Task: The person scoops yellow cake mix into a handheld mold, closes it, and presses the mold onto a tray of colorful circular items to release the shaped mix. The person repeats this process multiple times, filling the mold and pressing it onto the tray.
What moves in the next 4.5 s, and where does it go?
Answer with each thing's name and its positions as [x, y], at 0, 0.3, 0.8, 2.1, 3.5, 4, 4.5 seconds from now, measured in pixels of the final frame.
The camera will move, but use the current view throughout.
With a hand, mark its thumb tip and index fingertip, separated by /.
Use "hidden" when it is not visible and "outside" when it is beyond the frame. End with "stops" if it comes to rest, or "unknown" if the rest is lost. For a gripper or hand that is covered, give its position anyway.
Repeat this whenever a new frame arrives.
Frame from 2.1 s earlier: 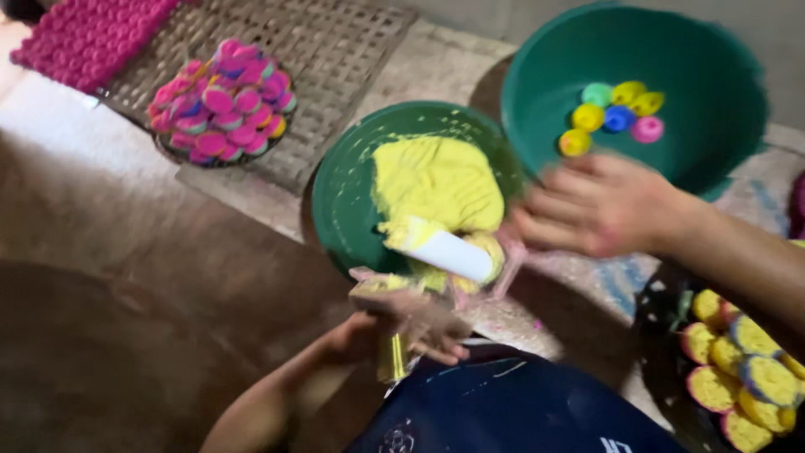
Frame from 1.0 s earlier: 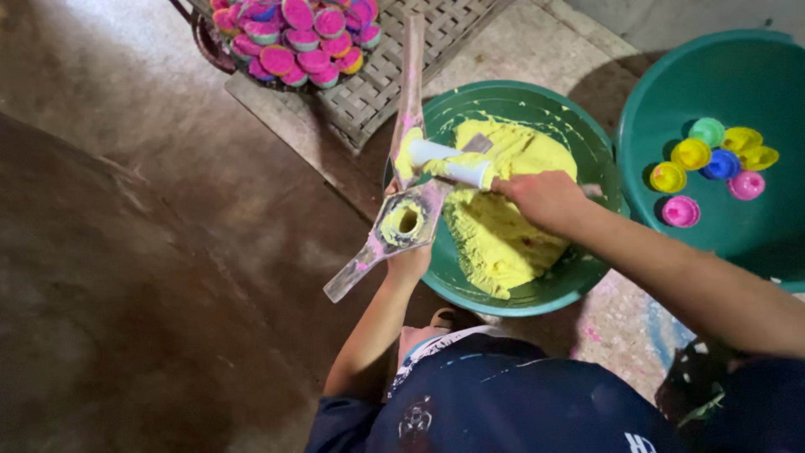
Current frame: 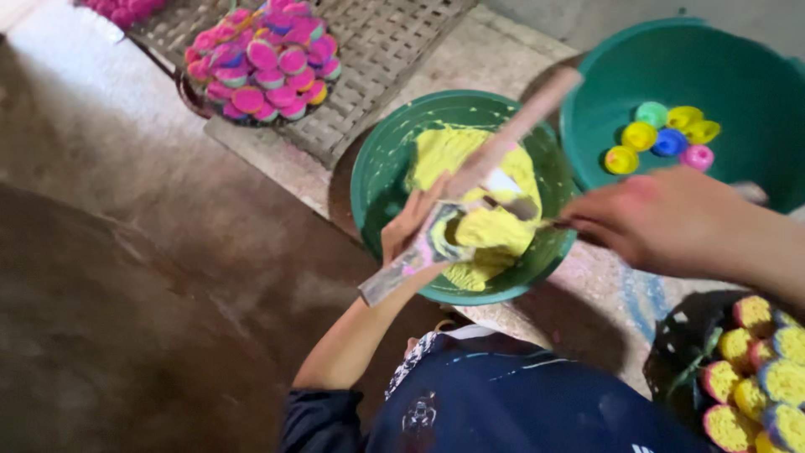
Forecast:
wooden hand press mold with brass barrel: [453, 214] [471, 233] [455, 218] [461, 230] [664, 305] outside outside
wooden-handled knife: [560, 224] [494, 245] [506, 239] [536, 243] [482, 206] stops
left hand: [462, 237]/[441, 178] [461, 250]/[472, 207] [467, 232]/[457, 178] [473, 248]/[475, 195] [598, 342]/[608, 298] [788, 452]/[798, 430] outside
right hand: [587, 240]/[567, 226] [525, 261]/[519, 253] [543, 253]/[535, 242] [491, 255]/[494, 245] outside outside outside

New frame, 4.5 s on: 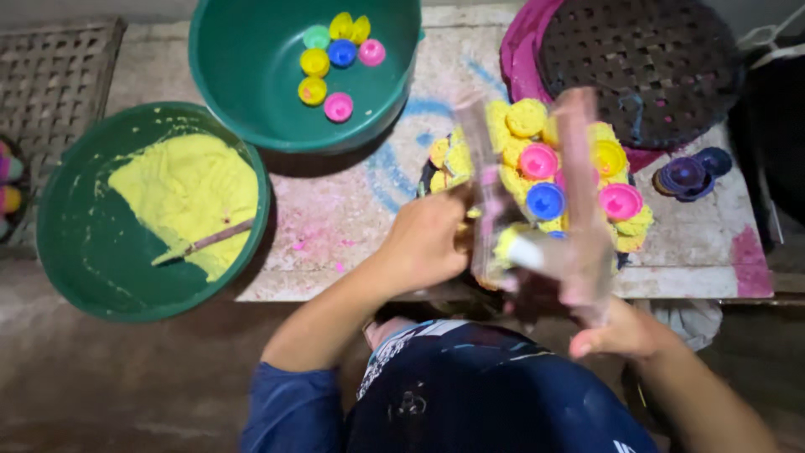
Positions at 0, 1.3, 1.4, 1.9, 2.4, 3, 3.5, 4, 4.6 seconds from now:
wooden hand press mold with brass barrel: [535, 245] [701, 275] [665, 263] [502, 226] [491, 200] [500, 198] [507, 188] [519, 183] [570, 208]
round tray stacked with yellow cake cups: [535, 195] [511, 212] [513, 213] [499, 197] stops
left hand: [470, 257]/[475, 207] [433, 132]/[448, 133] [436, 126]/[440, 111] [418, 124]/[460, 100] [412, 120]/[424, 115] [422, 113]/[434, 112] [429, 97]/[441, 103] [432, 89]/[473, 100] [429, 246]/[440, 227]
right hand: [580, 351]/[521, 278] [633, 349]/[644, 279] [635, 345]/[616, 268] [583, 271]/[533, 282] [526, 219]/[526, 278] [528, 217]/[538, 270] [527, 209]/[535, 263] [558, 216]/[550, 252] [599, 265]/[559, 257]

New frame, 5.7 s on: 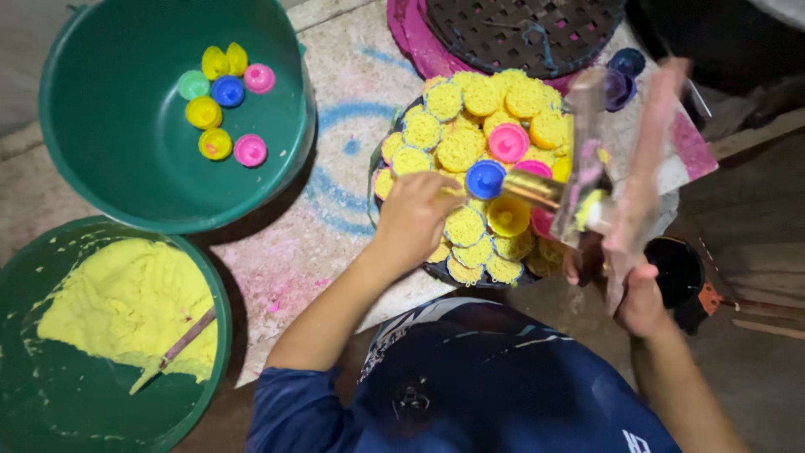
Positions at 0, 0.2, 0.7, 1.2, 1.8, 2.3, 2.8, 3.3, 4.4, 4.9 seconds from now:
wooden hand press mold with brass barrel: [600, 208] [528, 204] [505, 142] [491, 133] [506, 135] [514, 119] [538, 120] [585, 137] [650, 226] [503, 323]
left hand: [445, 213]/[467, 195] [427, 127]/[476, 90] [383, 74]/[416, 94] [374, 69]/[403, 92] [394, 68]/[418, 86] [400, 53]/[425, 72] [446, 166]/[457, 153] [473, 198]/[487, 177] [453, 210]/[452, 205] [502, 338]/[508, 296]
right hand: [657, 271]/[589, 268] [582, 232]/[540, 253] [546, 148]/[554, 190] [534, 145]/[545, 181] [550, 133]/[566, 175] [556, 130]/[568, 149] [592, 141]/[586, 183] [650, 174]/[590, 196] [698, 279]/[627, 265] [564, 357]/[568, 298]

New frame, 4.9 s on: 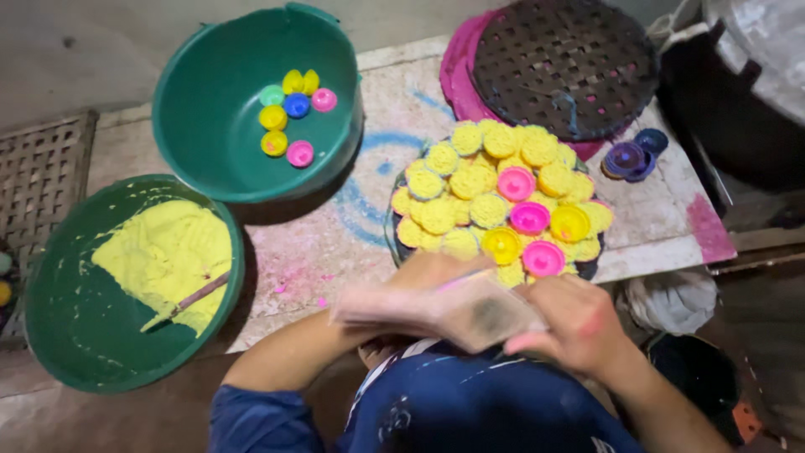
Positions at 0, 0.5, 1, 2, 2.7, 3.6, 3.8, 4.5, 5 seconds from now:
wooden hand press mold with brass barrel: [472, 312] outside outside [71, 367] [30, 373] [85, 332] [39, 338] [42, 318] [27, 325]
wooden-handled knife: [186, 302] [186, 302] [186, 302] [144, 237] [144, 308] [67, 327] [27, 325] [122, 316] [127, 308]
left hand: [469, 327]/[483, 291] outside outside [123, 360]/[117, 359] [80, 365]/[63, 364] [108, 343]/[87, 325] [69, 333]/[21, 323] [66, 314]/outside [64, 322]/outside
right hand: [519, 352]/[533, 301] outside/[334, 403] [145, 432]/[170, 389] [175, 237]/[173, 231] [160, 303]/[156, 302] [115, 313]/[98, 308] [103, 320]/[44, 311] [144, 328]/[126, 308] [154, 309]/[141, 295]

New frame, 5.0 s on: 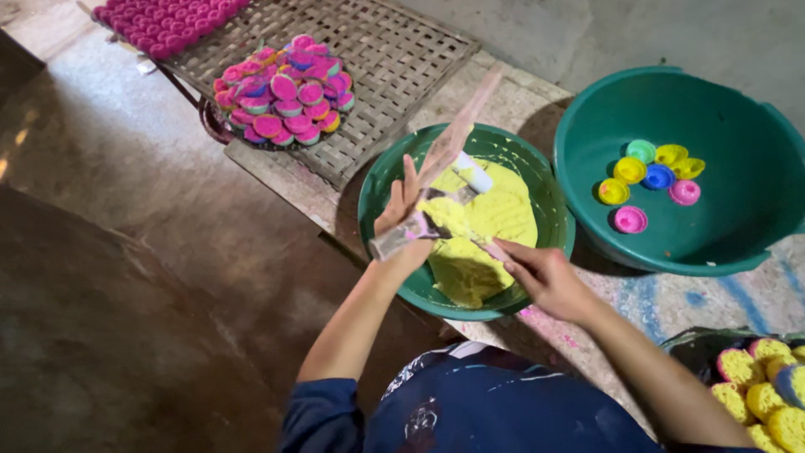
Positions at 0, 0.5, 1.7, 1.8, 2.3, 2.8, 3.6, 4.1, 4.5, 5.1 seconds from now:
wooden hand press mold with brass barrel: [434, 204] [450, 248] [424, 223] [407, 214] [424, 202] [406, 191] outside outside outside outside
wooden-handled knife: [484, 244] [512, 257] [508, 247] [490, 222] [480, 236] [485, 249] [479, 229] stops
round tray stacked with yellow cake cups: [752, 395] [752, 395] [752, 395] [752, 395] [752, 395] [752, 395] [752, 395] [752, 395] [772, 436] outside
left hand: [442, 217]/[418, 162] [463, 270]/[458, 218] [440, 242]/[435, 208] [432, 227]/[416, 192] [440, 228]/[424, 192] [419, 232]/[419, 216] outside outside [705, 440]/[686, 381] [753, 355]/[772, 347]
right hand: [510, 266]/[500, 244] [484, 272]/[473, 250] [543, 270]/[516, 245] [541, 255]/[521, 226] [496, 259]/[492, 237] [502, 246]/[519, 194] outside outside outside outside

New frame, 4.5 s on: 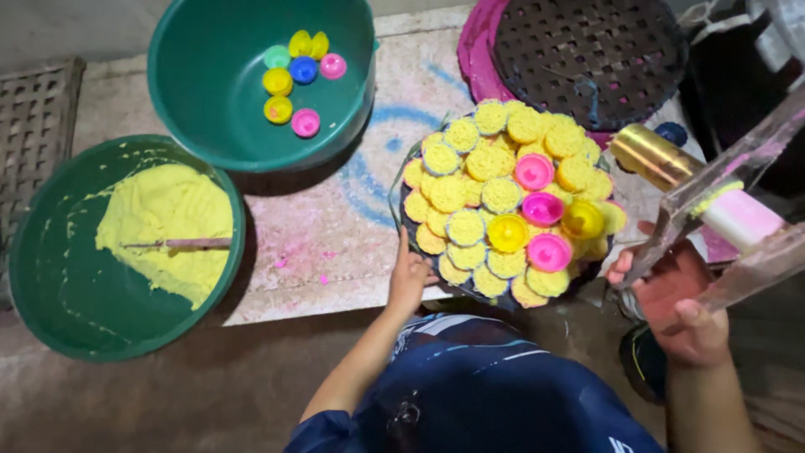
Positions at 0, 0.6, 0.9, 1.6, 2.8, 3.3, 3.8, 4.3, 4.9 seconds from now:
wooden hand press mold with brass barrel: [717, 208] [627, 196] [498, 215] [471, 178] [467, 162] [494, 170] [525, 159] [513, 206] [497, 208]
round tray stacked with yellow cake cups: [506, 205] [505, 211] [507, 207] [507, 207] [507, 207] [472, 202] [441, 154] stops
left hand: [429, 263]/[400, 230] [406, 181]/[419, 163] [369, 122]/[443, 91] [377, 114]/[389, 116] [380, 98]/[393, 108] [418, 118]/[451, 121] [441, 206]/[437, 153] [440, 116]/[452, 139] [434, 123]/[438, 144]
right hand: [682, 309]/[642, 235] [627, 287]/[591, 242] [578, 245]/[519, 274] [511, 185]/[546, 251] [499, 176]/[524, 219] [523, 185]/[536, 225] [567, 186]/[549, 230] [557, 220]/[572, 285] [532, 220]/[534, 256]

